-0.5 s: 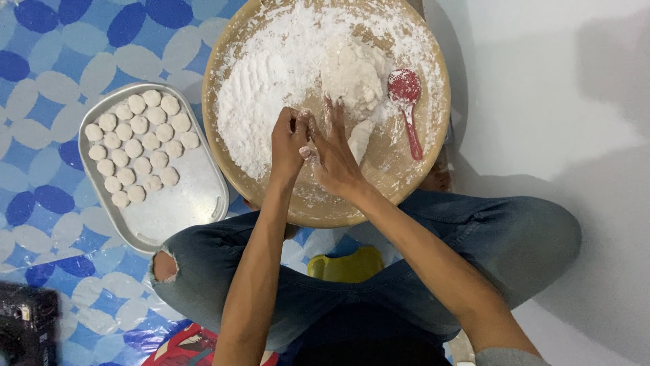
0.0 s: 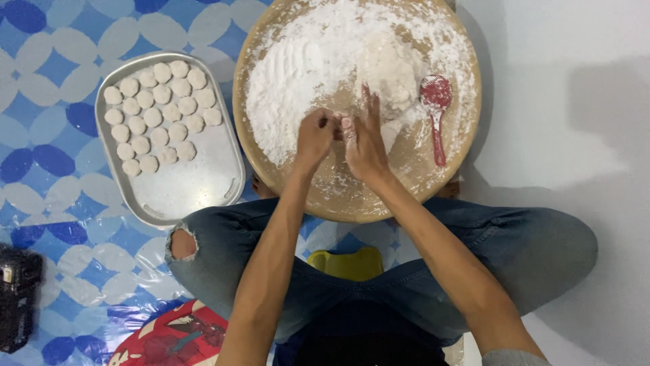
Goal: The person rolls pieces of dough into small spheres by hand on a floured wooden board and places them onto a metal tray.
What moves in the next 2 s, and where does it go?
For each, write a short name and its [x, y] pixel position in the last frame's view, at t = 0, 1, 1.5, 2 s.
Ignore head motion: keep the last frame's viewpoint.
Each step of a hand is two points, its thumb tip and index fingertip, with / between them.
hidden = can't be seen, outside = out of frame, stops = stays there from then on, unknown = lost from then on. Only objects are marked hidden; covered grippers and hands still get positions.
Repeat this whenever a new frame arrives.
small elongated piece of dough: [390, 134] [386, 139] [377, 147] [392, 138]
left hand: [339, 117]/[338, 122] [383, 158]/[377, 138] [380, 160]/[374, 130] [377, 144]/[374, 142]
right hand: [347, 121]/[342, 102] [398, 140]/[400, 126] [381, 147]/[382, 141] [406, 128]/[408, 117]

